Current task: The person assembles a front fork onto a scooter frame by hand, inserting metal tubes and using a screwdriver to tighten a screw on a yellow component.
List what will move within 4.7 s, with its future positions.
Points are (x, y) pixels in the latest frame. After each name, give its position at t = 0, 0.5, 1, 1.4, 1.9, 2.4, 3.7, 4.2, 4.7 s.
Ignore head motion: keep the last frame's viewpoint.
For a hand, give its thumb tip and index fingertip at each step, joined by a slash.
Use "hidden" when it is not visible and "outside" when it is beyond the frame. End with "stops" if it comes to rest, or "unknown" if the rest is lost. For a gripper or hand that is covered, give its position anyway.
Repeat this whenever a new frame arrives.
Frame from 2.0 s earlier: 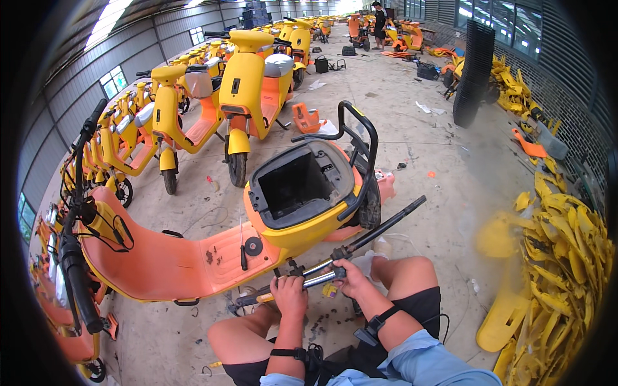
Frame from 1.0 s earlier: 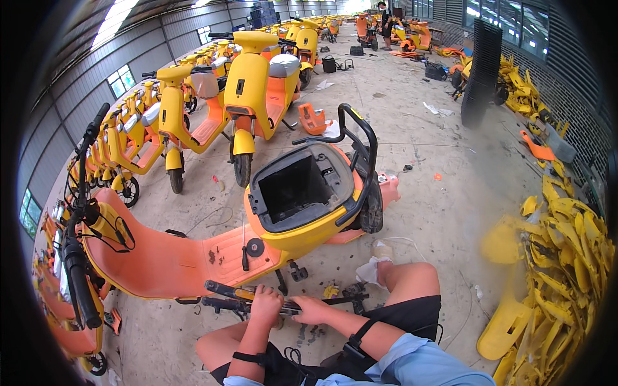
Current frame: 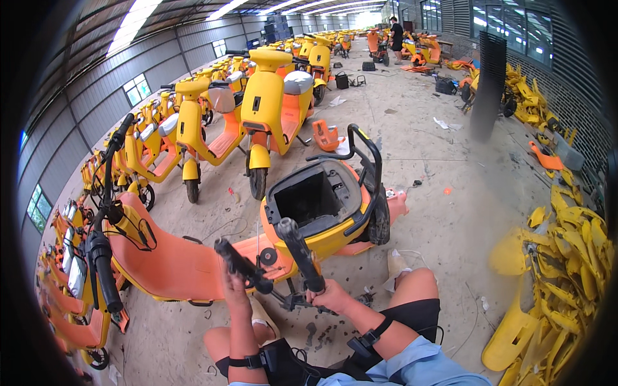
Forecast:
black and chrome front fork with amber reflectors: (292, 289) (292, 299) (303, 303) (312, 304) (311, 288) (304, 282) (309, 279) (315, 281) (314, 282)
left hand: (239, 277)/(228, 267) (264, 285)/(256, 281) (272, 285)/(267, 284) (291, 279)/(282, 276) (291, 269)/(285, 274) (282, 264)/(278, 267) (290, 267)/(280, 257) (302, 275)/(297, 266) (298, 276)/(290, 271)
right hand: (311, 304)/(313, 299) (319, 302)/(316, 293) (304, 293)/(308, 270) (318, 269)/(325, 265) (324, 270)/(329, 269) (314, 259)/(320, 258) (322, 252)/(331, 252) (327, 255)/(332, 253) (327, 255)/(333, 257)

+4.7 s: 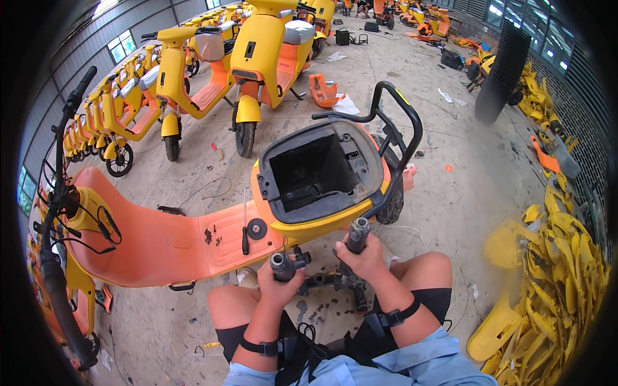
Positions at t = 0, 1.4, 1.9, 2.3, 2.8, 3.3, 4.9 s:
black and chrome front fork with amber reflectors: (321, 276) (313, 270) (310, 268) (314, 269) (320, 266) (318, 265) (315, 305)
left hand: (300, 267)/(291, 260) (289, 264)/(279, 258) (283, 251)/(277, 246) (289, 252)/(278, 242) (297, 250)/(289, 243) (297, 252)/(289, 244) (281, 307)/(270, 293)
right hand: (338, 244)/(345, 246) (332, 243)/(341, 242) (326, 238)/(335, 237) (330, 242)/(340, 236) (339, 235)/(349, 230) (336, 236)/(347, 230) (349, 295)/(356, 274)

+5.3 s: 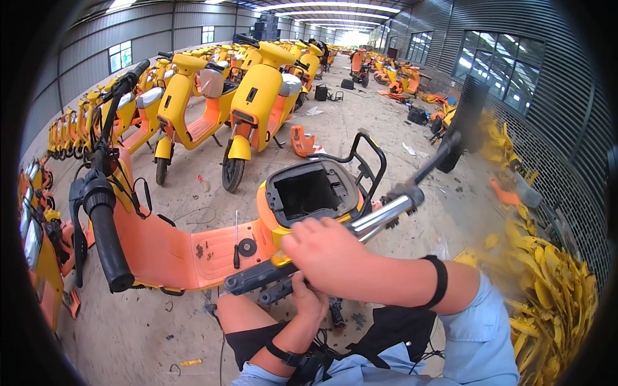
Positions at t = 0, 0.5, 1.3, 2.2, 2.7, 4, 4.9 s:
black and chrome front fork with amber reflectors: (362, 230) (300, 180) (299, 185) (293, 190) (288, 196) (298, 180) (293, 182)
left hand: (295, 267)/(305, 255) (290, 245)/(305, 233) (328, 228)/(344, 211) (339, 240)/(354, 239) (281, 248)/(280, 255) (293, 235)/(291, 240) (293, 230)/(293, 240)
right hand: (305, 265)/(299, 250) (253, 244)/(250, 240) (280, 232)/(269, 227) (321, 261)/(318, 251) (314, 252)/(322, 252) (330, 236)/(338, 233) (329, 229)/(341, 224)

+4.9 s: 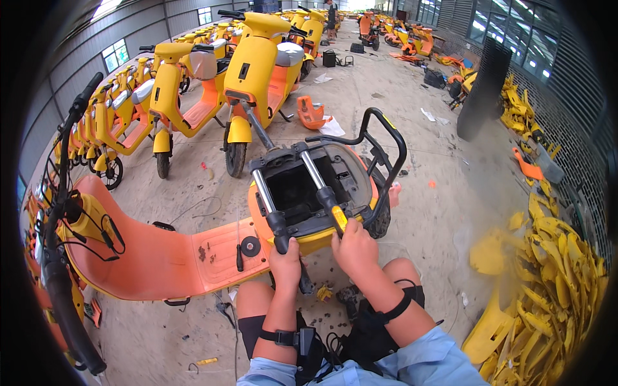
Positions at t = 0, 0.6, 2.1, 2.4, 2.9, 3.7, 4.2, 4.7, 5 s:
black and chrome front fork with amber reflectors: (288, 179) (286, 177) (285, 178) (285, 177) (285, 178) (297, 170) stops
left hand: (292, 238)/(293, 247) (285, 235)/(286, 246) (294, 255)/(292, 263) (298, 256)/(294, 261) (301, 257)/(297, 260) (307, 250)/(304, 254) (305, 244)/(303, 248) (306, 243)/(304, 247) (308, 250)/(307, 253)
right hand: (336, 234)/(350, 229) (333, 250)/(348, 238) (329, 254)/(334, 255) (332, 254)/(336, 255) (335, 255)/(339, 253) (340, 248)/(345, 249) (346, 234)/(348, 238) (357, 233)/(351, 233) (362, 237)/(352, 238)

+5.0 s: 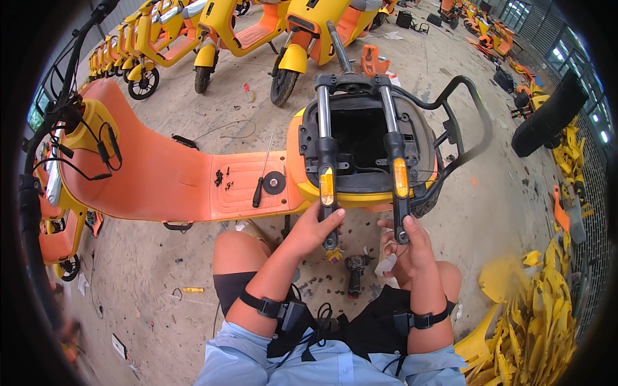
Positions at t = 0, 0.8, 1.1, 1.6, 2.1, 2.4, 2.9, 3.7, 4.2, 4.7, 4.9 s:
long screwdriver with black handle: (261, 179) (259, 180) (262, 181) (258, 159) (361, 225) (388, 240) (406, 235) (406, 206) (401, 202) stops
left hand: (341, 210)/(338, 212) (256, 192)/(247, 195) (267, 192)/(257, 196) (260, 165)/(271, 173) (363, 271)/(348, 258) (376, 295)/(363, 280) (311, 226)/(305, 220) (327, 214)/(319, 193) (324, 215)/(321, 196) (325, 212)/(322, 201) (324, 211)/(322, 204)
right hand: (408, 216)/(394, 211) (361, 248)/(367, 246) (354, 247)/(360, 241) (344, 264)/(344, 252) (360, 264)/(358, 248) (366, 222)/(374, 217) (430, 231)/(412, 257) (469, 195)/(425, 218) (457, 187)/(418, 215) (452, 184)/(421, 214) (451, 184)/(421, 214)

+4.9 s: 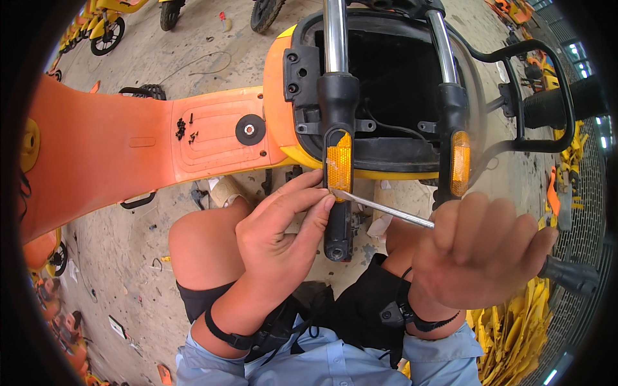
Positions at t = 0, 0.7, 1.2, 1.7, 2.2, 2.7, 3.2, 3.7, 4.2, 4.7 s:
long screwdriver with black handle: (473, 239) (472, 232) (472, 238) (467, 238) (488, 243) (486, 254) (488, 264) (484, 267) (482, 252) (478, 245)
left hand: (327, 204)/(324, 191) (324, 200)/(320, 193) (322, 199)/(316, 191) (320, 199)/(314, 190) (281, 199)/(275, 193) (334, 196)/(339, 178) (334, 191)/(341, 179) (312, 172)/(312, 150) (317, 173)/(317, 162) (322, 184)/(322, 171)
right hand: (548, 228)/(499, 265) (547, 226)/(498, 261) (548, 228)/(498, 263) (547, 228)/(491, 266) (549, 231)/(502, 269) (547, 246)/(495, 279) (544, 267)/(483, 290) (544, 278)/(484, 294) (549, 263)/(491, 284) (546, 252)/(490, 277)

